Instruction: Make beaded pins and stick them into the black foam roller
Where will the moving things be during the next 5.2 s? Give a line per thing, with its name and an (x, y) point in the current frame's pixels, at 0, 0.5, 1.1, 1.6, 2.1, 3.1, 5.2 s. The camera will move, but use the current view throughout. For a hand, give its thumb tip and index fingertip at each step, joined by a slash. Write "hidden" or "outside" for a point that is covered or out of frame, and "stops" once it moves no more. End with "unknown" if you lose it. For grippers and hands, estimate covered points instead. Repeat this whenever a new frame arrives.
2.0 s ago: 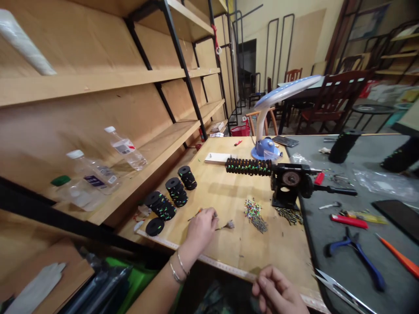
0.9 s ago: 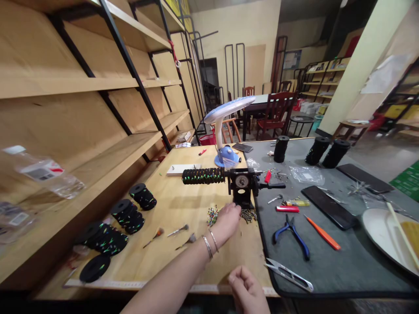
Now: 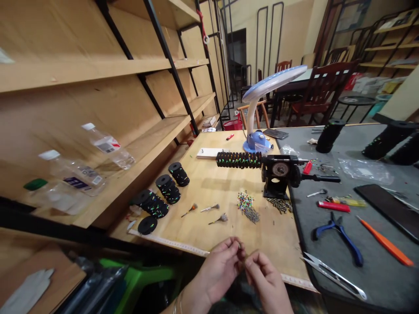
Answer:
small metal swivel pin: (239, 245) (236, 242) (236, 242) (240, 246) (239, 245) (226, 219) (245, 248)
left hand: (240, 242)/(239, 244) (238, 240)/(238, 242) (238, 240)/(238, 243) (239, 242)/(241, 246) (239, 243)/(236, 247) (168, 228)/(166, 231) (209, 206)/(215, 209)
right hand: (248, 257)/(248, 271) (240, 253)/(242, 266) (239, 252)/(243, 266) (240, 251)/(242, 264) (240, 247)/(239, 258) (229, 220)/(223, 221) unknown

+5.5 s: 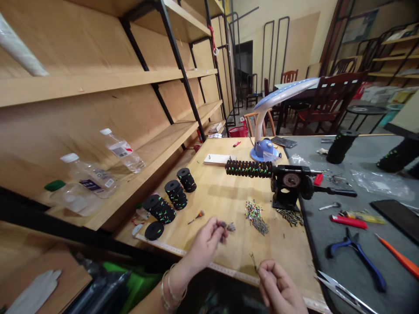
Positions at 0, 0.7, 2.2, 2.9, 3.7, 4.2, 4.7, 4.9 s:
gray bead bundle with white stem: (221, 226) (236, 275) (238, 283) (237, 284) (238, 287) (240, 288) stops
left hand: (225, 227)/(226, 232) (244, 280)/(239, 282) (243, 286)/(244, 293) (243, 287)/(243, 293) (243, 291)/(245, 299) (245, 291)/(246, 301) (250, 300)/(247, 298) (248, 297)/(247, 300)
right hand: (262, 265)/(258, 274) (250, 290)/(253, 305) (243, 298)/(253, 313) (243, 308)/outside (247, 291)/(252, 307) (251, 286)/(249, 293) (257, 278)/(257, 289) (257, 278)/(257, 291)

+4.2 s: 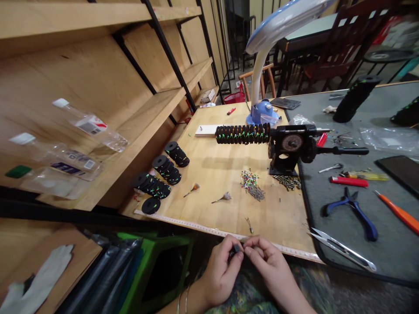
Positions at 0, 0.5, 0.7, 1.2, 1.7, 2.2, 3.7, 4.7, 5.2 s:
gray bead bundle with white stem: (236, 249) (239, 250) (239, 248) (234, 248) (232, 231) (227, 227) (232, 239) (238, 248) (239, 250)
left hand: (241, 251)/(242, 258) (245, 257)/(242, 256) (244, 254)/(242, 257) (247, 249)/(247, 255) (238, 233)/(236, 238) (233, 229)/(229, 235) (239, 243)/(234, 248) (240, 253)/(237, 258) (242, 254)/(242, 259)
right hand: (245, 248)/(245, 251) (252, 240)/(252, 248) (252, 240)/(252, 249) (250, 243)/(250, 249) (248, 256)/(252, 262) (253, 245)/(258, 256) (242, 256)/(247, 267) (244, 250)/(246, 256) (249, 247)/(250, 252)

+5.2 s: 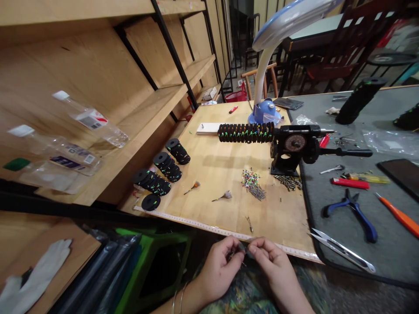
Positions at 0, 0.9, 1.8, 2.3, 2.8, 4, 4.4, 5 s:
gray bead bundle with white stem: (240, 249) (223, 224) (233, 237) (226, 206) (226, 182) stops
gray bead bundle with dark stem: (225, 195) (225, 195) (225, 195) (225, 195) (225, 195) (241, 240) (236, 242) (230, 244)
left hand: (243, 253)/(242, 258) (230, 221)/(234, 223) (246, 238)/(244, 247) (229, 209)/(232, 211) (220, 195)/(229, 188) (248, 243)/(240, 249) (250, 245)/(244, 244) (244, 247)/(239, 255)
right hand: (249, 246)/(250, 251) (254, 257)/(259, 267) (255, 245)/(248, 232) (251, 239)/(252, 250) (257, 234)/(256, 244) (247, 240)/(245, 245) (249, 239)/(248, 246) (240, 258)/(244, 271)

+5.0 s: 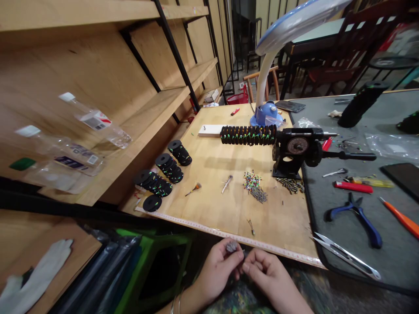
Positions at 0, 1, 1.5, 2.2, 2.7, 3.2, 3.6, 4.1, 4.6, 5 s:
gray bead bundle with dark stem: (232, 248) (234, 252) (233, 252) (235, 257) (237, 256) (231, 254) (223, 230) (215, 212) (223, 199) (223, 199)
left hand: (246, 251)/(240, 259) (242, 255)/(241, 259) (242, 254)/(241, 259) (240, 260)/(241, 264) (241, 262)/(242, 266) (245, 255)/(245, 260) (236, 225)/(237, 232) (226, 214)/(224, 211) (247, 233)/(245, 239) (230, 226)/(224, 235)
right hand: (241, 262)/(246, 276) (241, 264)/(250, 274) (240, 265)/(251, 275) (246, 254)/(250, 264) (250, 247)/(250, 258) (248, 251)/(251, 260) (246, 250)/(250, 261) (257, 243)/(259, 255) (250, 241)/(250, 250) (236, 245)/(237, 256)

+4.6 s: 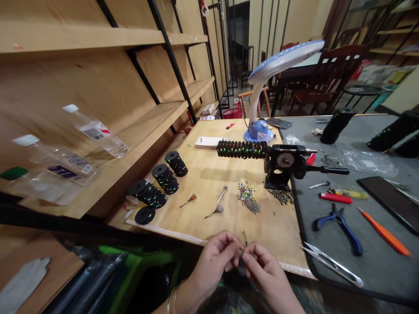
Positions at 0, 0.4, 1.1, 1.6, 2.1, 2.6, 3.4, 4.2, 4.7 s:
silver thread snips: (333, 265) (333, 265) (333, 265) (333, 265) (333, 265) (333, 265) (333, 265) (337, 264) (285, 276)
left hand: (241, 243)/(239, 250) (225, 236)/(219, 246) (201, 222)/(198, 231) (230, 238)/(229, 250) (250, 237)/(246, 246) (254, 234)/(250, 242) (263, 250)/(257, 257) (259, 249)/(254, 258) (266, 266)/(265, 276)
right hand: (243, 251)/(244, 262) (230, 256)/(232, 268) (247, 227)/(241, 230) (249, 251)/(242, 236) (255, 248)/(254, 256) (248, 243)/(246, 246) (276, 247)/(274, 252) (333, 266)/(332, 265) (285, 281)/(279, 287)

